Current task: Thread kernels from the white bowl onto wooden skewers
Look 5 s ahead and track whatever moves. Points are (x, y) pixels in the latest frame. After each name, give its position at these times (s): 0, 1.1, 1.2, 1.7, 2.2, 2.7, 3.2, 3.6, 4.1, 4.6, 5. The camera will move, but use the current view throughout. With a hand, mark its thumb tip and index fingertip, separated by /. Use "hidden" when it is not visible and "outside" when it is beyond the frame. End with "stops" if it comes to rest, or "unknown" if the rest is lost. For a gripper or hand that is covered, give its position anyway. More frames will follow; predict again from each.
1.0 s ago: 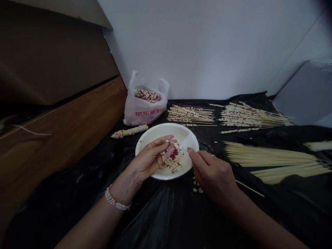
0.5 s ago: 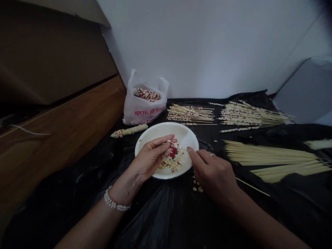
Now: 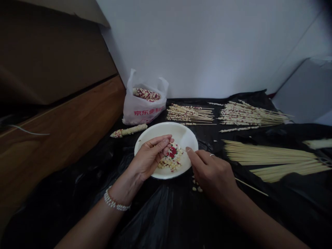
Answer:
left hand: (168, 142)/(170, 136) (169, 142)/(170, 136) (170, 142)/(171, 137) (171, 143)/(172, 139) (173, 145)/(173, 141) (173, 144)/(174, 141) (176, 146)/(177, 145) (169, 148)/(173, 136) (168, 144)/(171, 135) stops

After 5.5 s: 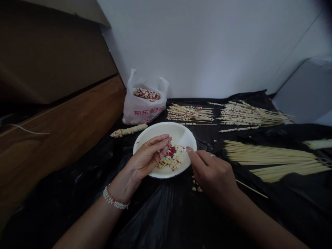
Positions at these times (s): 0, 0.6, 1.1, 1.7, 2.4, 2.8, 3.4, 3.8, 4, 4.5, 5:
left hand: (168, 143)/(167, 136) (168, 142)/(167, 137) (168, 142)/(169, 135) (170, 144)/(172, 139) (173, 143)/(172, 136) (167, 139)/(168, 135) (168, 142)/(171, 136) (167, 141)/(170, 136) (168, 141)/(170, 136) (169, 142)/(171, 137) (171, 145)/(173, 140)

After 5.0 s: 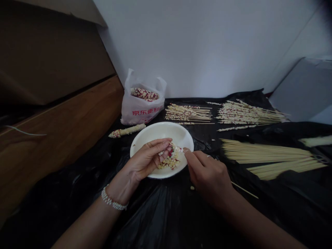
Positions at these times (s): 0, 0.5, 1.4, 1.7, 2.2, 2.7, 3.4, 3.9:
handful of corn kernels: (162, 152) (165, 154) (160, 148) (161, 148) (162, 146) (162, 144) (160, 147) (160, 149)
left hand: (169, 145)/(171, 140) (174, 148)/(177, 145) (164, 143)/(166, 136) (163, 140)/(166, 135) (164, 141)/(166, 133) (165, 146)/(167, 133) (164, 141)/(165, 136) (166, 144)/(165, 137)

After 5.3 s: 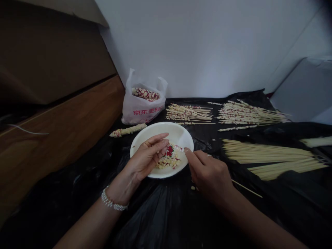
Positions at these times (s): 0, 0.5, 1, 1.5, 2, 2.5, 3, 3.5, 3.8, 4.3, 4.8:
handful of corn kernels: (161, 149) (161, 152) (164, 155) (163, 148) (163, 148) (164, 147) (163, 148) stops
left hand: (168, 143)/(168, 135) (169, 144)/(170, 140) (175, 148)/(174, 147) (164, 154)/(169, 133) (167, 144)/(169, 134) (166, 150)/(170, 133) (168, 143)/(169, 135) (167, 143)/(170, 135) (167, 143)/(168, 135) (168, 143)/(170, 138) (168, 142)/(170, 139)

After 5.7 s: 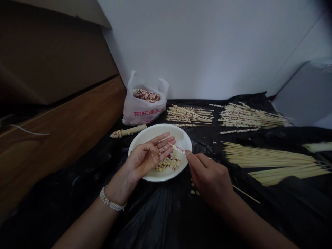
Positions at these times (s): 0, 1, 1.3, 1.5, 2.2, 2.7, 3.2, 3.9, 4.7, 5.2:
left hand: (162, 152)/(169, 134) (179, 168)/(183, 165) (180, 168)/(178, 172) (178, 169)/(174, 175) (159, 141)/(164, 137) (164, 144)/(165, 139) (165, 146)/(168, 139) stops

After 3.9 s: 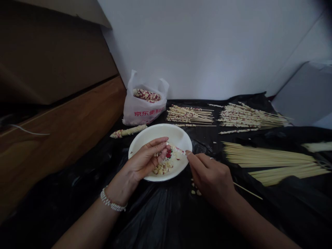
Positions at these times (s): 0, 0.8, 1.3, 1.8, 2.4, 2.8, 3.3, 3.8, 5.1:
left hand: (166, 146)/(167, 139) (166, 146)/(168, 140) (166, 147)/(167, 139) (166, 146)/(168, 139) (166, 146)/(167, 139) (167, 146)/(167, 140) (169, 147)/(169, 141) (172, 149)/(173, 146) (165, 146)/(169, 139)

